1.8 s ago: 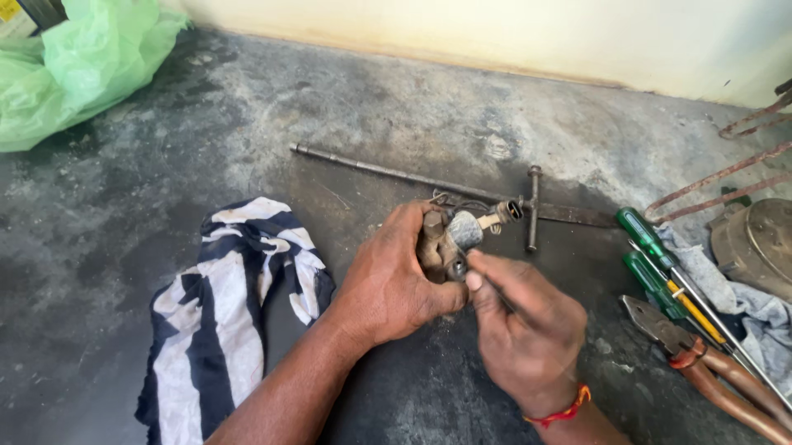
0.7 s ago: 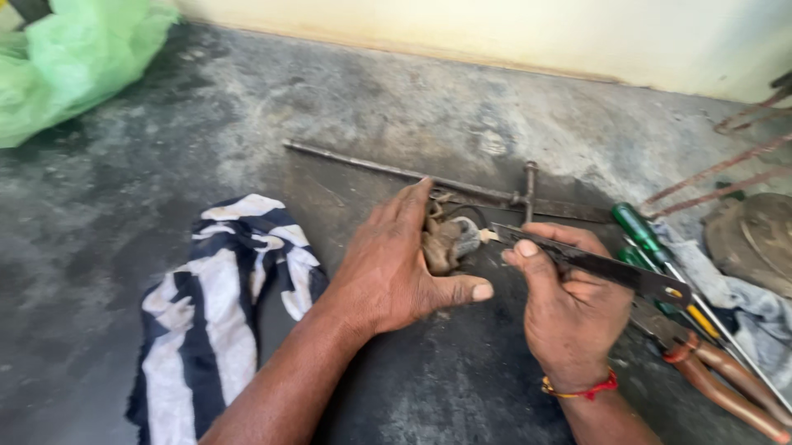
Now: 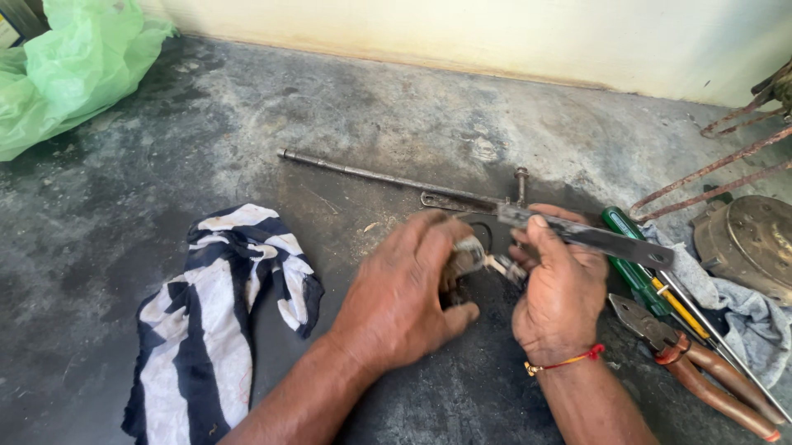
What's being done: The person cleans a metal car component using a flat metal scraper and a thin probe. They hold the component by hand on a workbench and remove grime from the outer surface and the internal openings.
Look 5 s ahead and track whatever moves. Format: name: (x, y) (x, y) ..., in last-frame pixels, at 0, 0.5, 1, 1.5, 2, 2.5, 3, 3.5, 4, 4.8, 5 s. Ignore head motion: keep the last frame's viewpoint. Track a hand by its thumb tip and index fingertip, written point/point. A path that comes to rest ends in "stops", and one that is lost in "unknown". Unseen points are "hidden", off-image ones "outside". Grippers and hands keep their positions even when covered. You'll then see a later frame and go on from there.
metal solenoid valve component with connector: (464, 260) (466, 264) (469, 266) (468, 263) (463, 267) (458, 266) (467, 270) (477, 275) (472, 279) (464, 278) (436, 256)
flat metal scraper blade: (587, 236) (614, 229) (623, 231) (602, 225) (611, 220) (564, 298) (573, 240) (557, 228) (548, 237) (555, 231) (539, 236)
left hand: (475, 319)/(462, 227) (491, 330)/(430, 189) (482, 323)/(454, 185) (460, 321)/(454, 184) (461, 282)/(456, 207) (457, 284)/(458, 205) (444, 289)/(453, 199) (440, 302)/(473, 212) (441, 302)/(483, 224) (431, 278)/(472, 200) (406, 254)/(440, 170)
right hand: (534, 223)/(538, 214) (564, 210)/(556, 194) (576, 213)/(574, 194) (556, 215)/(547, 200) (549, 212)/(548, 186) (482, 263)/(498, 252) (495, 239)/(499, 233) (487, 231)/(488, 242) (482, 248)/(478, 238) (484, 248)/(481, 237) (466, 246)/(460, 242)

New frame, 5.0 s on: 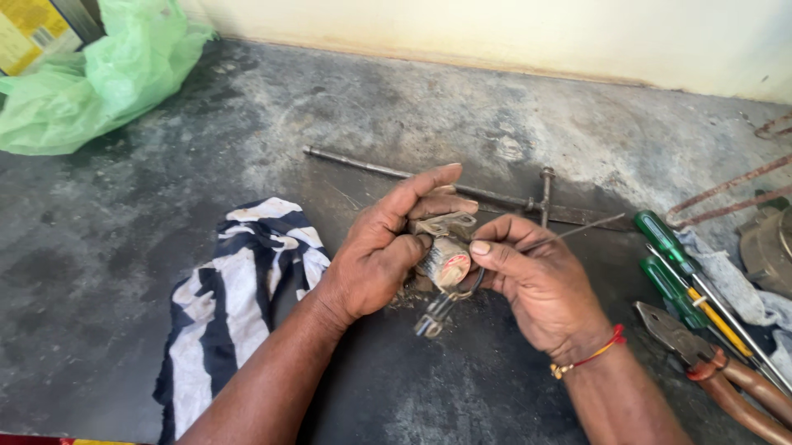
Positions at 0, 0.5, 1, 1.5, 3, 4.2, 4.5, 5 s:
metal solenoid valve component with connector: (447, 253) (427, 247) (427, 233) (439, 230) (458, 228) (459, 227) (460, 228) (462, 233)
flat metal scraper blade: (557, 236) (536, 251) (538, 255) (531, 262) (601, 241) (574, 264) (578, 271) (564, 258)
left hand: (417, 251)/(454, 166) (461, 299)/(415, 186) (448, 265)/(428, 179) (461, 262)/(406, 159) (461, 261)/(437, 173) (457, 268)/(437, 169) (459, 264)/(438, 167) (459, 273)/(442, 169)
right hand: (481, 245)/(475, 241) (458, 243)/(457, 253) (468, 234)/(460, 244) (467, 235)/(462, 243) (531, 248)/(531, 226) (524, 242)/(528, 239) (530, 237)/(525, 233) (516, 238)/(511, 240)

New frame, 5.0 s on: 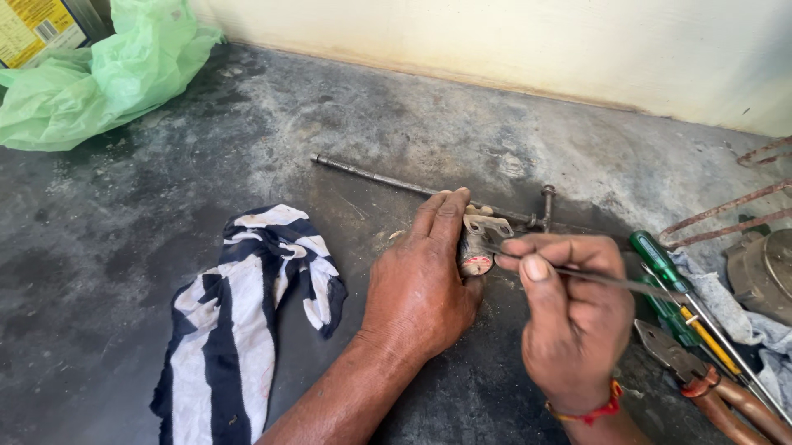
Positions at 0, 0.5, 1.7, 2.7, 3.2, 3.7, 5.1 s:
flat metal scraper blade: (585, 276) (587, 283) (584, 286) (564, 278) (576, 287) (569, 283) (580, 283)
right hand: (538, 253)/(532, 255) (530, 255)/(524, 256) (513, 267)/(501, 275) (508, 261)/(520, 257) (524, 268)/(525, 265) (525, 258)/(517, 261) (527, 267)/(530, 260)

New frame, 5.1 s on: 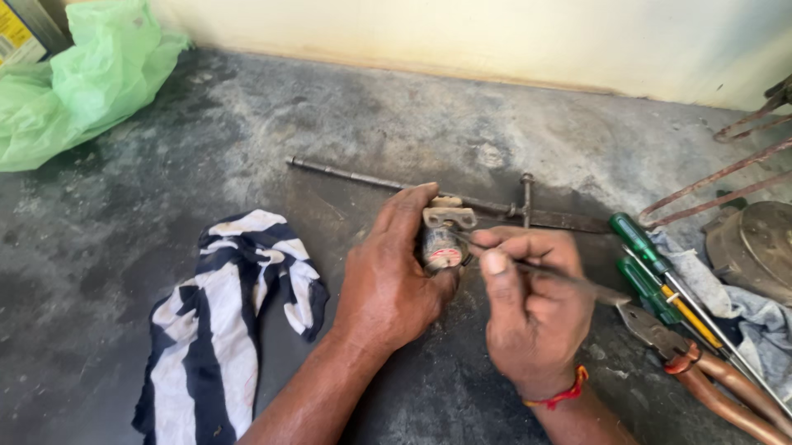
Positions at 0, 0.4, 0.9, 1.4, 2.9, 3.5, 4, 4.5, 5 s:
metal solenoid valve component with connector: (444, 239) (445, 237) (445, 237) (443, 232) (447, 239) (455, 241) (454, 241) (465, 245) (469, 251)
flat metal scraper blade: (548, 272) (534, 302) (531, 282) (540, 288) (547, 242) (569, 240) stops
left hand: (453, 269)/(430, 181) (454, 267)/(431, 179) (453, 266)/(429, 179) (457, 264)/(422, 175) (453, 271)/(434, 181) (460, 279)/(448, 187) (454, 284)/(444, 189) (458, 284)/(450, 182) (457, 321)/(471, 195)
right hand: (496, 260)/(499, 252) (481, 263)/(492, 255) (476, 261)/(488, 252) (497, 272)/(502, 270) (513, 231)/(505, 230) (512, 230)/(518, 225) (510, 231)/(513, 229) (513, 233)/(516, 229) (529, 231)/(525, 227)

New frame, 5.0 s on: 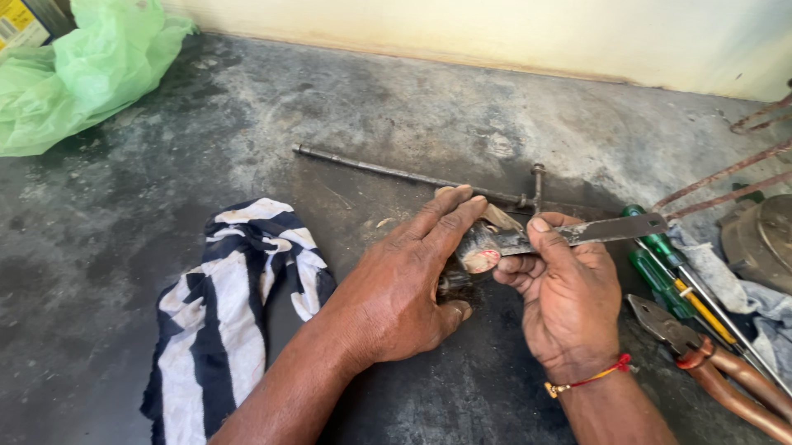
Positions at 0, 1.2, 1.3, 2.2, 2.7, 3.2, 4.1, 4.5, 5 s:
metal solenoid valve component with connector: (479, 245) (468, 248) (467, 246) (467, 251) (463, 251) (460, 246) stops
flat metal scraper blade: (579, 234) (585, 237) (586, 234) (569, 234) (585, 228) (582, 232) (575, 235) (580, 240) (574, 264)
left hand: (465, 316)/(482, 187) (447, 275)/(464, 192) (446, 274)/(462, 190) (441, 256)/(467, 197) (438, 254)/(464, 196) (438, 265)/(445, 183) (433, 259)/(453, 194) (436, 261)/(452, 196) (435, 256)/(450, 188)
right hand: (540, 225)/(535, 220) (537, 237)/(541, 223) (534, 236)/(538, 221) (507, 238)/(514, 224) (522, 236)/(530, 221) (519, 239)/(528, 224) (507, 242)/(515, 230) (513, 247)/(522, 236) (505, 254)/(515, 242)

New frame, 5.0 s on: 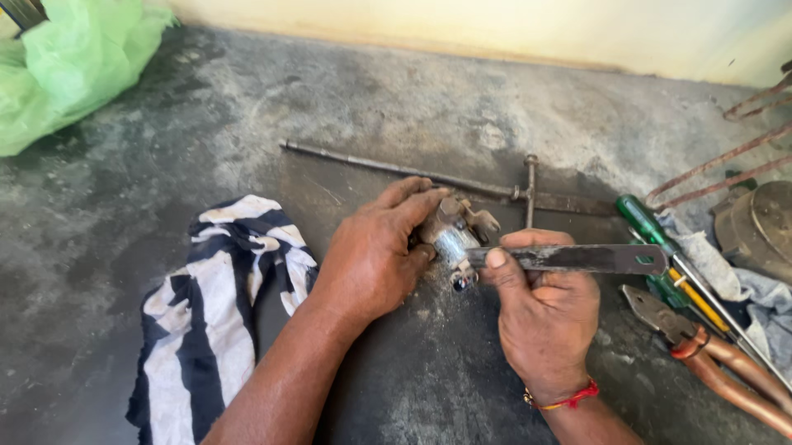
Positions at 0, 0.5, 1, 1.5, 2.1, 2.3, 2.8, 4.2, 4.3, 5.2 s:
flat metal scraper blade: (567, 258) (570, 245) (551, 259) (557, 254) (556, 246) (548, 274) (553, 256) (549, 251) (556, 252) (556, 241)
left hand: (428, 253)/(441, 184) (427, 255)/(444, 190) (426, 255)/(443, 188) (420, 253)/(443, 186) (452, 315)/(433, 182) (461, 296)/(428, 189) (446, 295)/(434, 191) stops
right hand: (498, 249)/(508, 237) (503, 245)/(514, 235) (481, 253)/(483, 246) (490, 243)/(494, 229) (490, 247)/(487, 230) (485, 263)/(479, 248) (495, 257)/(491, 238) (491, 254)/(487, 238) (491, 257)/(486, 242) (495, 252)/(495, 236)

